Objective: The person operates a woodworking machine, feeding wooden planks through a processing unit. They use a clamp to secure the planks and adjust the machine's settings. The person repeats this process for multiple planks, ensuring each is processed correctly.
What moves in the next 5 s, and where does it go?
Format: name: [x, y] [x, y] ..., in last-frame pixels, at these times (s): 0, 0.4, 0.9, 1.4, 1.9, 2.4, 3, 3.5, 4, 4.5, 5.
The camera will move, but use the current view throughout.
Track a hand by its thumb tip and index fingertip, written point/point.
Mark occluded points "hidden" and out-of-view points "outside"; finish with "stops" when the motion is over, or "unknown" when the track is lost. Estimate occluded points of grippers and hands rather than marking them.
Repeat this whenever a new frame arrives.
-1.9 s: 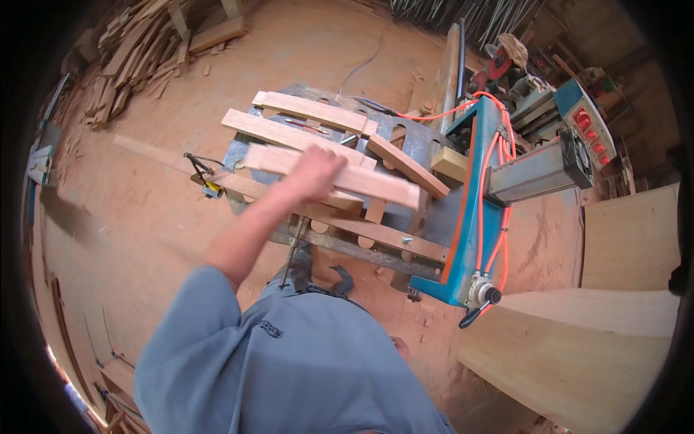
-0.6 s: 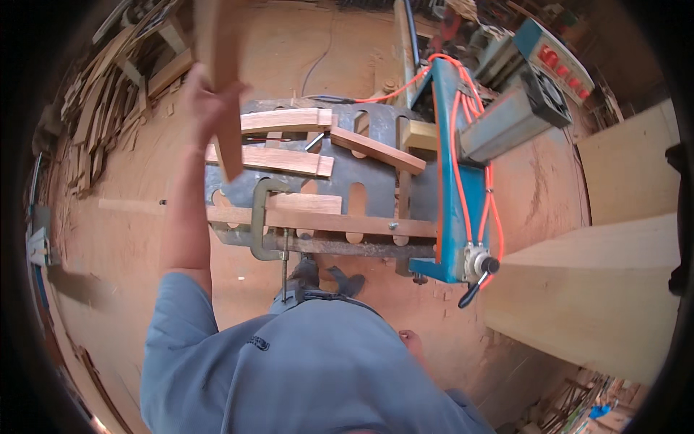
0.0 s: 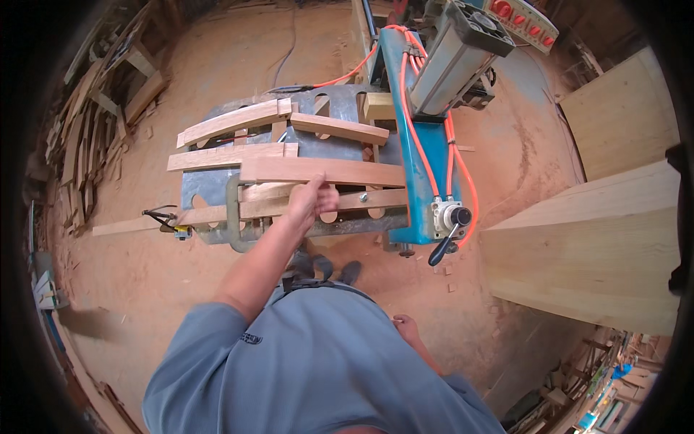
curved wooden plank: [323, 171] [342, 174] [375, 184] [391, 181] [382, 184] [387, 189] [382, 188] [383, 190] [387, 195] [387, 188] [387, 188]
short wooden spacer block: [339, 128] [339, 128] [339, 128] [339, 128] [339, 128] [339, 128] [344, 123] [346, 134] [383, 176] [376, 178] [377, 178]
black clamp valve lever: [440, 251] [440, 251] [440, 251] [440, 251] [440, 251] [440, 251] [440, 251] [440, 251] [440, 251] [440, 251] [454, 239]
left hand: [323, 174]/[328, 184] [274, 177]/[267, 169] [322, 179]/[322, 174] [378, 184]/[380, 174] [366, 184]/[376, 176] [366, 184]/[368, 177] [313, 126]/[316, 112] [314, 149]/[315, 132] [371, 192]/[371, 176] [375, 185]/[374, 178] [372, 185]/[370, 176]
right hand: [392, 321]/[394, 317] [391, 325]/[392, 321] [393, 315]/[393, 311] [423, 287]/[422, 282] [424, 291]/[423, 286] [466, 223]/[473, 219] [465, 191]/[474, 182] [464, 194]/[472, 184] [463, 194]/[471, 183] [478, 192]/[486, 181] [445, 239]/[443, 217]

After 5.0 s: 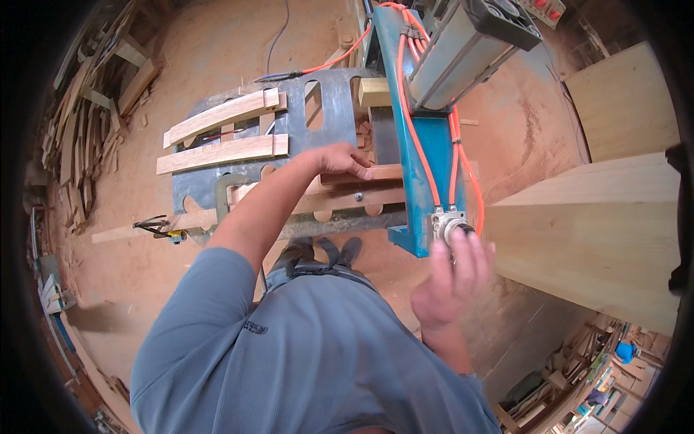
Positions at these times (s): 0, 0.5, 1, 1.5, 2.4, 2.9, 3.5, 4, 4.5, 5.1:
black clamp valve lever: [453, 260] [486, 251] [485, 247] [488, 250] [488, 250] [488, 250] [488, 250] [488, 250] [488, 250] hidden
left hand: [369, 179]/[368, 167] [370, 178]/[366, 160] [368, 176]/[364, 160] [213, 189]/[212, 185] [210, 197]/[201, 190] [219, 238]/[207, 224] [246, 343]/[244, 343] [240, 296]/[239, 291] [261, 328]/[264, 329] [203, 283]/[202, 280]
right hand: [443, 261]/[442, 240] [514, 250]/[522, 225] [512, 245]/[519, 223] [322, 245]/[315, 227] [296, 209]/[295, 170] [309, 193]/[304, 163] [309, 186]/[302, 161] [305, 186]/[299, 162] [309, 184]/[303, 160] [315, 179]/[307, 155]

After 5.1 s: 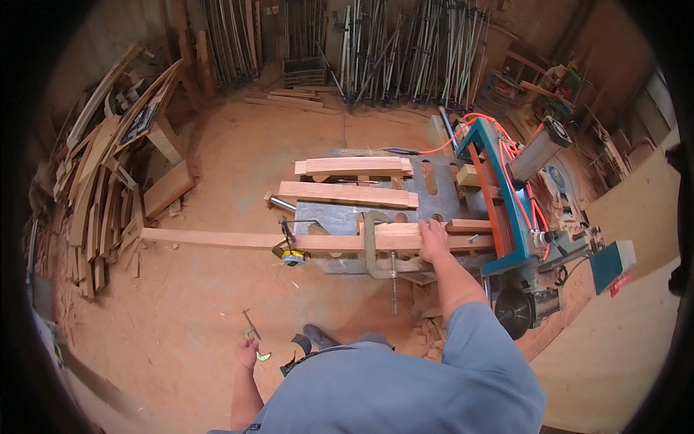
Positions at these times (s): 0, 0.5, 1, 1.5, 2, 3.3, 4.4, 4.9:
sliding metal machine table with blue clamp frame: [426, 205] [427, 200] [431, 197] [428, 196] [430, 196] [433, 192] [420, 205] [419, 208]
left hand: [256, 343]/[256, 341] [281, 398]/[281, 398] [280, 368]/[278, 367] [283, 379]/[284, 380] [277, 364]/[276, 363] [289, 398]/[290, 397] [324, 330]/[322, 323] [376, 292]/[384, 274]
right hand: [426, 242]/[422, 221] [426, 243]/[423, 221] [428, 243]/[426, 220] [425, 240]/[423, 220] [426, 240]/[424, 220] [427, 232]/[427, 218] [421, 246]/[419, 222] [422, 257]/[420, 232]

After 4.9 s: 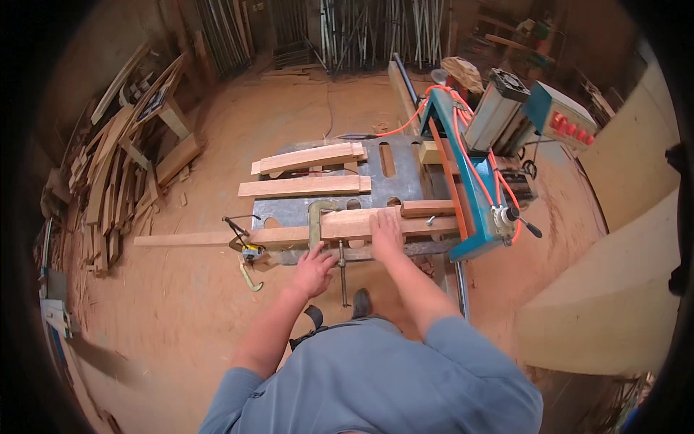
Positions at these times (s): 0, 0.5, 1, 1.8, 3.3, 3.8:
curved wooden plank: [397, 212] [397, 212] [397, 212] [397, 212] [445, 221] [428, 198]
black clamp valve lever: [532, 229] [532, 229] [521, 220] [507, 225] stops
left hand: [328, 275]/[334, 258] [331, 288]/[338, 262] [327, 283]/[334, 260] [404, 233]/[400, 223] [433, 223]/[434, 216] [426, 205]/[424, 191]
right hand: [377, 239]/[374, 215] [441, 234]/[440, 223] [529, 206]/[526, 216] [494, 283]/[497, 267] [466, 348]/[470, 342] [452, 377]/[457, 369]

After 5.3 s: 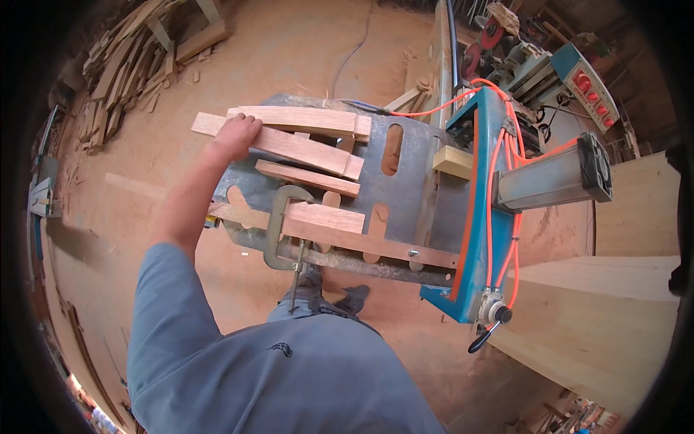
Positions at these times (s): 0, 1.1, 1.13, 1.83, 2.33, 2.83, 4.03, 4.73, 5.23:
curved wooden plank: [280, 144] [373, 177] [373, 177] [409, 215] [414, 220] [407, 219] [406, 236] [424, 218] [418, 217]
short wooden spacer block: [308, 178] [308, 178] [308, 178] [308, 178] [308, 178] [308, 178] [418, 230] [421, 235] [415, 229]
left hand: [241, 141]/[252, 130] [353, 172]/[350, 168] [343, 166]/[341, 162] [378, 216]/[370, 207] [375, 221]/[379, 212] [368, 208]/[377, 204] [408, 236]/[412, 224] [410, 222]/[404, 222] [404, 215]/[404, 212]
right hand: [382, 362]/[384, 358] [388, 367]/[390, 361] [388, 367]/[390, 361] [466, 305]/[466, 299] [487, 254]/[498, 249] [488, 257]/[495, 249] [482, 268]/[497, 257] [475, 265]/[493, 255] [507, 271]/[519, 264]

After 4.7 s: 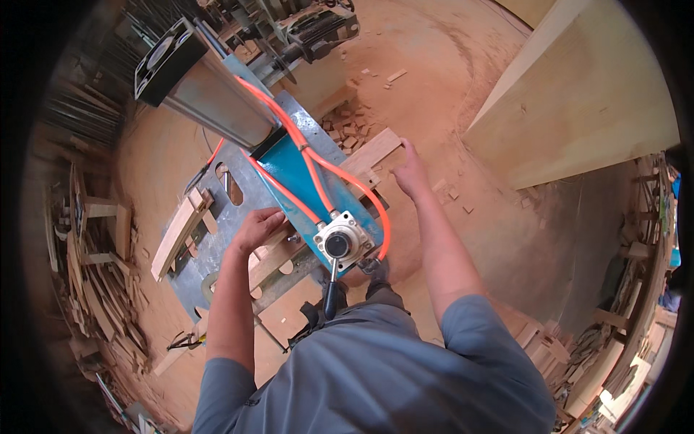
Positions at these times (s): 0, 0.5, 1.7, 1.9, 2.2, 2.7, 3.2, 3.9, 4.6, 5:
short wooden spacer block: [284, 220] [289, 215] [298, 206] [299, 205] [284, 221] stops
black clamp valve lever: [331, 298] [331, 298] [395, 232] [396, 230] [392, 239] [398, 261] stops
sliding metal machine table with blue clamp frame: [252, 222] [252, 222] [252, 222] [252, 222] [252, 222] [245, 223] [242, 222] [240, 211] [238, 203] [239, 202]
left hand: [282, 214]/[286, 215] [284, 209]/[289, 204] [297, 203]/[296, 199] [297, 203]/[295, 199] [278, 208]/[272, 202] [222, 321]/[213, 317] [228, 315]/[215, 309] [226, 311]/[214, 306] [221, 313]/[207, 305] [220, 313]/[207, 304]
right hand: [394, 168]/[402, 140] [410, 146]/[415, 126] [422, 206]/[401, 179] [421, 206]/[398, 180] [411, 224]/[388, 205] [294, 283]/[275, 276] [277, 250]/[261, 236] [272, 249]/[257, 233] [259, 249]/[249, 234] [259, 246]/[250, 233]

